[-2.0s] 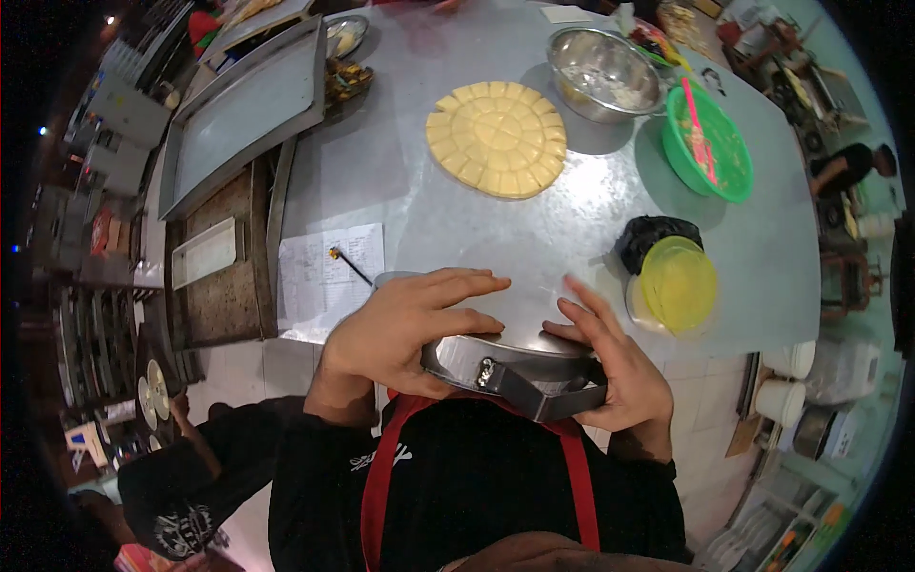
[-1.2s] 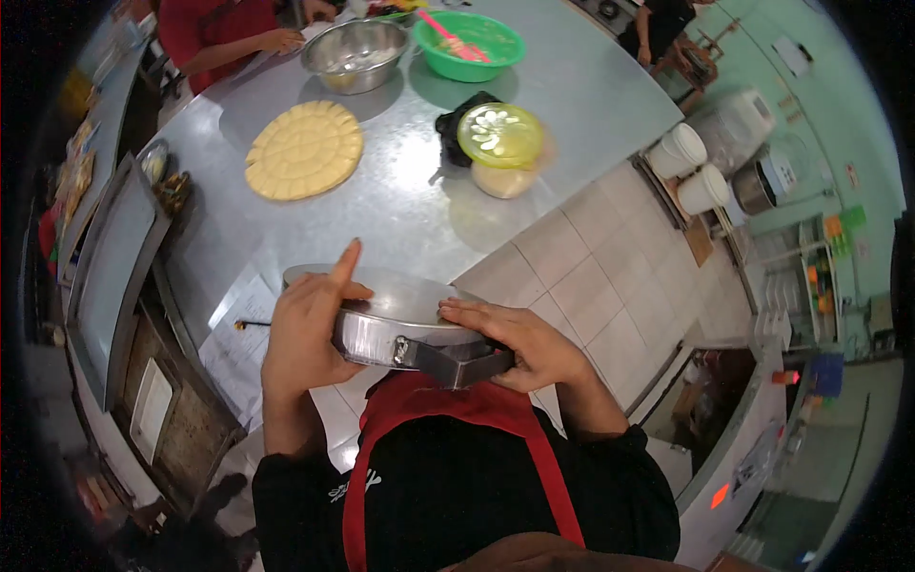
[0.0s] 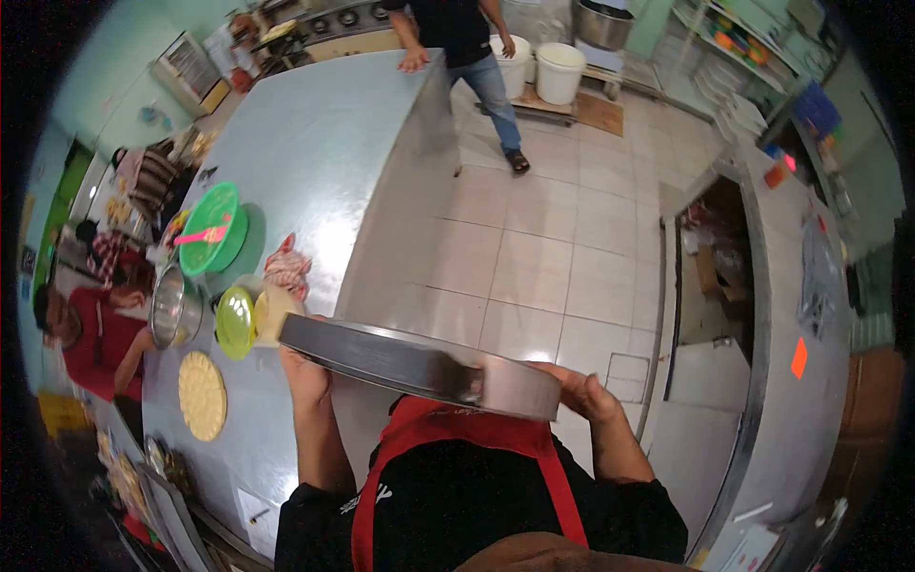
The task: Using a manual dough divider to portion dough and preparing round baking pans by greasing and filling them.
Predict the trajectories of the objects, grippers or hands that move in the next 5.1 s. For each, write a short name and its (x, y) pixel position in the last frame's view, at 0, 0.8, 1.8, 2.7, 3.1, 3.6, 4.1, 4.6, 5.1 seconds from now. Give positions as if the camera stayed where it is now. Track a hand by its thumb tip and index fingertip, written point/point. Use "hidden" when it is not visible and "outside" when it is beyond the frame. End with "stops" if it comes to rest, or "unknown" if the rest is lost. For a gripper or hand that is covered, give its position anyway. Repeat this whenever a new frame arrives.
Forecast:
round metal pan with handle: (422, 368) (505, 234) (503, 105) (493, 28) (476, 33) (449, 4) (420, 14) (404, 2) outside
left hand: (328, 333)/(328, 324) (422, 233)/(441, 211) (457, 125)/(466, 116) (450, 61)/(452, 62) (439, 45)/(438, 49) (430, 35)/(426, 43) (406, 29)/(404, 39) (390, 16)/(397, 23) (362, 14)/(371, 14)
right hand: (606, 365)/(539, 346) (657, 255)/(629, 234) (614, 120)/(579, 131) (567, 15)/(546, 26) outside outside (454, 4)/(452, 9) (431, 2)/(433, 9) (433, 3)/(431, 6)

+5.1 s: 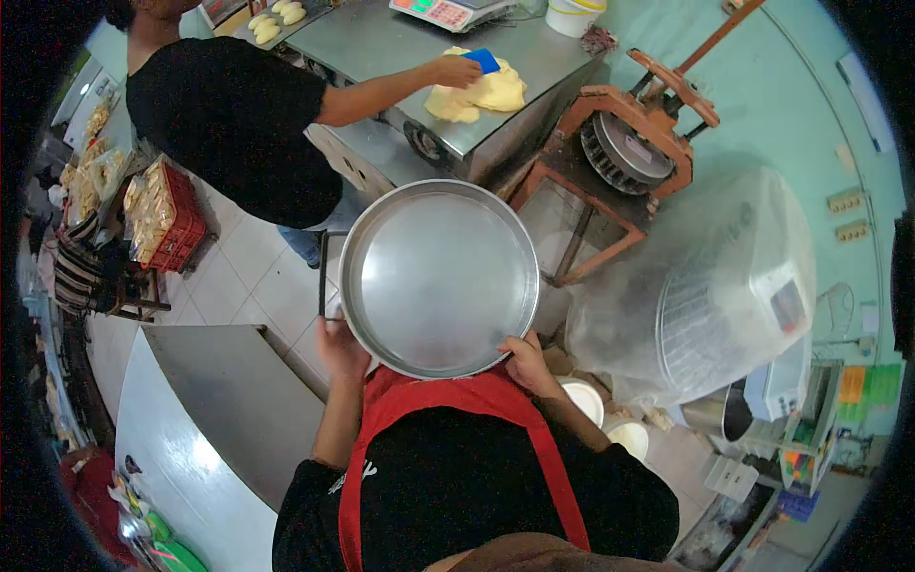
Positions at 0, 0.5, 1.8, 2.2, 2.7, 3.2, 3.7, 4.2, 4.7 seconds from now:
round metal pan with handle: (439, 279) (440, 263) (390, 457) (365, 464) (351, 529) (377, 556) (337, 566) (337, 566) (330, 558)
left hand: (319, 316)/(349, 296) (348, 312)/(351, 320) (397, 477)/(389, 476) (396, 510)/(384, 512) (426, 555)/(428, 556) (435, 549)/(432, 545) (368, 535)/(369, 515) (336, 553)/(346, 540) (327, 526)/(300, 527)
right hand: (502, 341)/(500, 319) (518, 248)/(501, 248) (422, 355)/(419, 355) (404, 389)/(401, 387) (409, 403)/(405, 395) (371, 410)/(373, 405) (335, 397)/(345, 395) (343, 361)/(352, 348) (361, 352)/(371, 342)

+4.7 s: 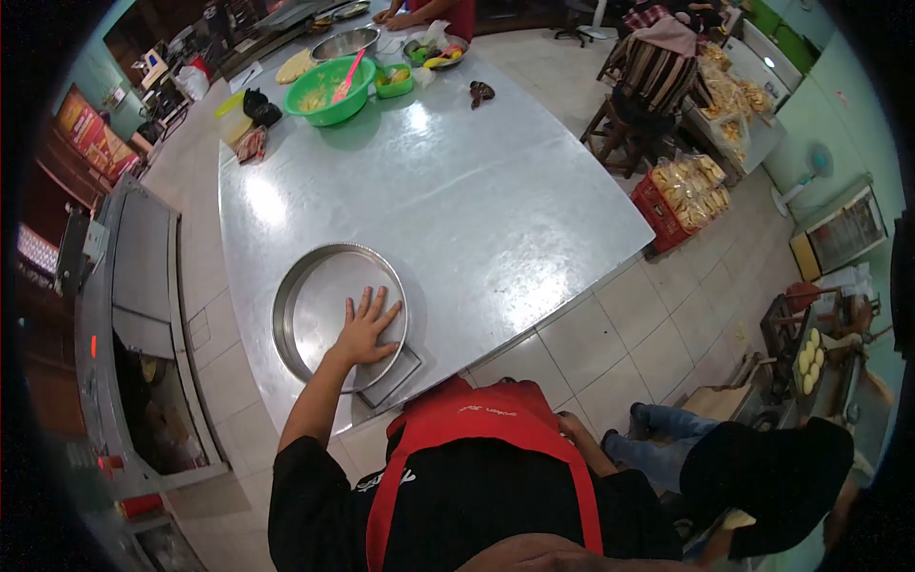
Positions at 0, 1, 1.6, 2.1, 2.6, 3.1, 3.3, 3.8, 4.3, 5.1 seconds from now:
round metal pan with handle: (340, 316) (326, 284) (327, 265) (329, 253) (332, 255) (341, 251) stops
left hand: (396, 347)/(397, 306) (335, 262)/(336, 247) (360, 276)/(359, 272) (371, 279)/(360, 280) (376, 276)/(362, 273) (372, 277)/(363, 270) (372, 279)/(362, 271) (382, 291)/(365, 281) (380, 297)/(357, 276) (381, 299)/(359, 276)
right hand: (550, 414)/(551, 418) (510, 464)/(510, 467) (500, 463)/(499, 464) (485, 515)/(480, 516) (468, 510)/(471, 509) (476, 507)/(473, 506) stops

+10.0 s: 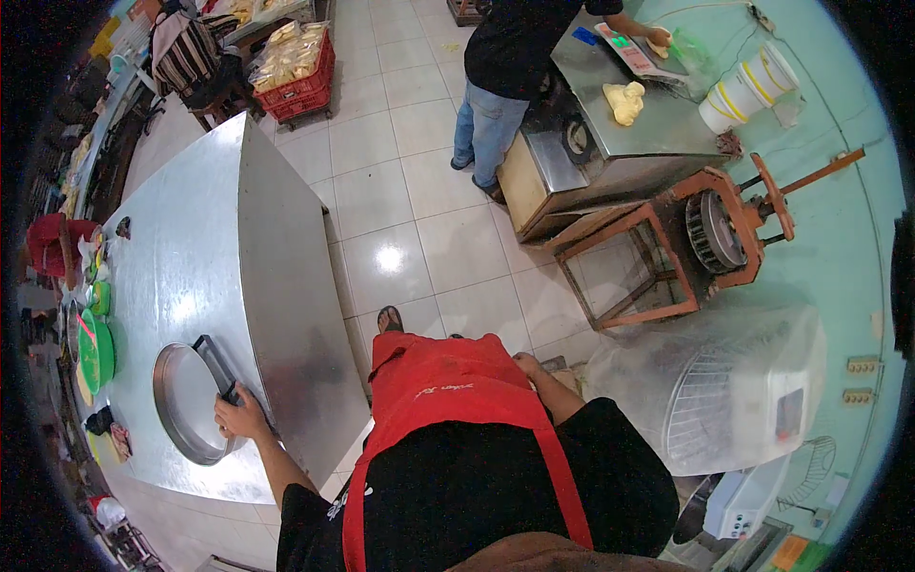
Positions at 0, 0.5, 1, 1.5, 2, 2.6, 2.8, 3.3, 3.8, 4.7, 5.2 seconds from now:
right hand: (502, 363)/(511, 362) (503, 361)/(512, 363) (503, 362)/(511, 364) (503, 362)/(512, 363) (503, 361)/(513, 361) (503, 362)/(511, 364) (504, 360)/(511, 361) (502, 361)/(510, 358) (501, 359)/(511, 359) (491, 187)/(486, 184) (544, 95)/(540, 85)

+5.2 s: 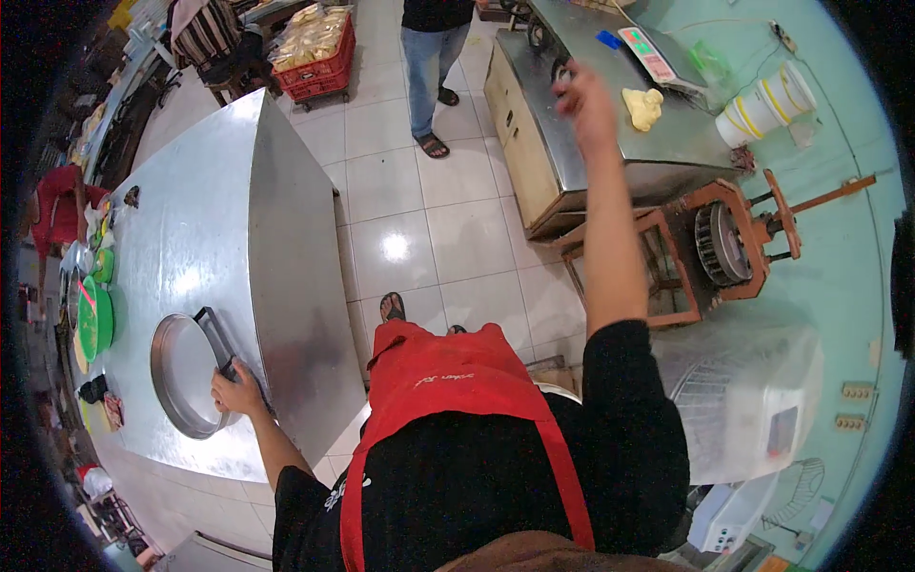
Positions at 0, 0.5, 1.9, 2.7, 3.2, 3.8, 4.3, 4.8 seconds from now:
round metal pan with handle: (190, 375) (188, 367) (213, 388) (206, 382) (206, 382) (206, 382) (206, 382) (227, 381)
small green margarine tub: (103, 265) (103, 265) (103, 265) (103, 265) (108, 270) (150, 260) (163, 270) (163, 270)
green-handled pastry brush: hidden hidden (95, 295) (95, 295) (95, 295) (95, 295) (172, 257) (192, 352)
left hand: (233, 362)/(215, 373) (218, 371)/(219, 383) (232, 364)/(210, 360) (253, 331)/(232, 349) (251, 318)/(231, 339) (250, 326)/(223, 343) (248, 336)/(226, 345) (274, 429)/(258, 444)
right hand: (567, 89)/(563, 79) (560, 353)/(565, 357) (284, 310)/(280, 306) (185, 269)/(185, 262) (151, 257)/(115, 249) (183, 250)/(174, 238) (171, 259)/(165, 254) (193, 353)/(190, 348)

